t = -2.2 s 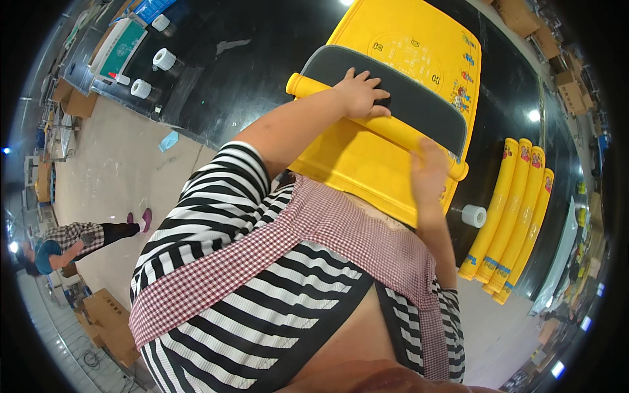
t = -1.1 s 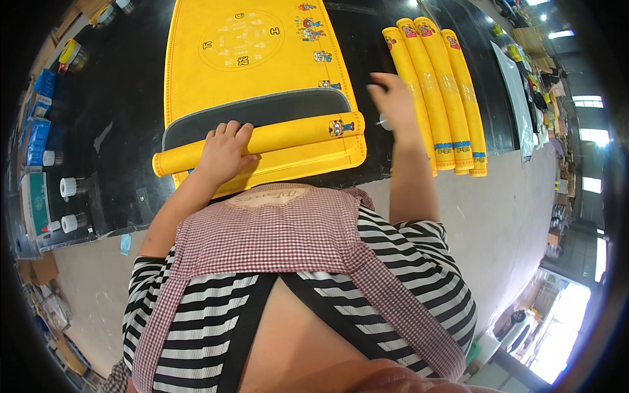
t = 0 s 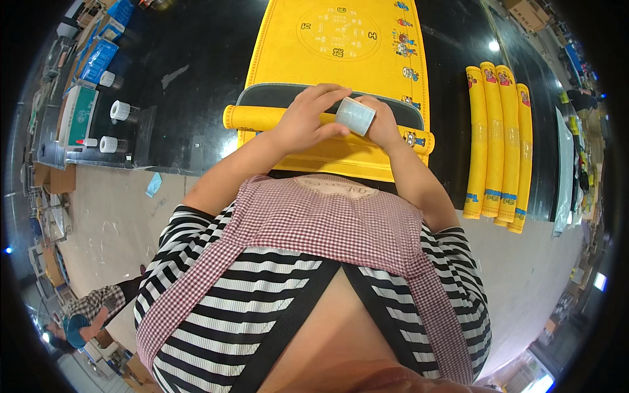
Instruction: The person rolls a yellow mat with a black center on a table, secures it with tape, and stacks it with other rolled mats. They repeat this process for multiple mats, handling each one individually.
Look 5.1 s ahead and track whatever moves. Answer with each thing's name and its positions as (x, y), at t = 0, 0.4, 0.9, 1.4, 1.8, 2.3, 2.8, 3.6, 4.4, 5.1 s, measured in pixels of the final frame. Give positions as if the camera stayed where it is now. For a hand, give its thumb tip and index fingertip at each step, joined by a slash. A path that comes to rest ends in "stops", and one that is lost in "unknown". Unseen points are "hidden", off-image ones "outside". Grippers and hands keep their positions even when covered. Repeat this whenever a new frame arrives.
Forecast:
rolled yellow mat with black backing: (329, 123) (329, 130) (329, 126) (333, 93) (335, 67) (336, 97) (337, 82) (333, 103) (338, 56) (370, 85)
roll of clear tape: (355, 116) (341, 159) (336, 141) (337, 128) (342, 44) (348, 122) (351, 58) (344, 137) (355, 36) (385, 106)
left hand: (345, 129)/(349, 96) (343, 108)/(342, 106) (313, 135)/(316, 118) (322, 102)/(330, 80) (325, 78)/(328, 55) (328, 109)/(327, 88) (326, 102)/(334, 86) (330, 118)/(332, 95) (333, 79)/(335, 50) (370, 86)/(361, 70)
right hand: (350, 117)/(347, 110) (337, 138)/(359, 96) (345, 134)/(346, 96) (336, 124)/(337, 103) (347, 48)/(344, 44) (344, 122)/(339, 100) (343, 69)/(346, 58) (343, 132)/(339, 112) (347, 47)/(350, 35) (383, 105)/(378, 94)

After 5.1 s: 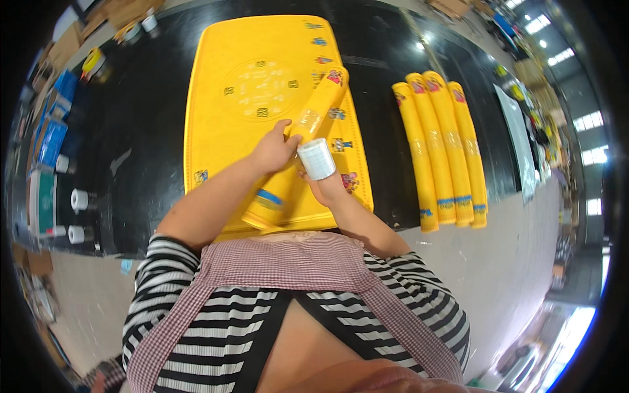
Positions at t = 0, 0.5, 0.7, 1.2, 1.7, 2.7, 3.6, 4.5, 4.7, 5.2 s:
rolled yellow mat with black backing: (300, 140) (460, 131) (472, 141) (470, 146) (470, 146) hidden hidden hidden hidden hidden
roll of clear tape: (316, 159) (455, 171) (475, 165) (403, 179) (410, 178) hidden hidden hidden hidden hidden
left hand: (301, 140)/(291, 124) (245, 217)/(252, 200) (243, 232)/(246, 215) (243, 229)/(248, 215) (224, 213)/(213, 197) (215, 195)/(209, 188) (215, 195)/(207, 189) stops
right hand: (316, 155)/(310, 145) (451, 170)/(450, 158) (484, 159)/(488, 150) (412, 175)/(409, 173) (373, 169)/(380, 155) (358, 160)/(370, 143) (359, 156)/(368, 147) stops

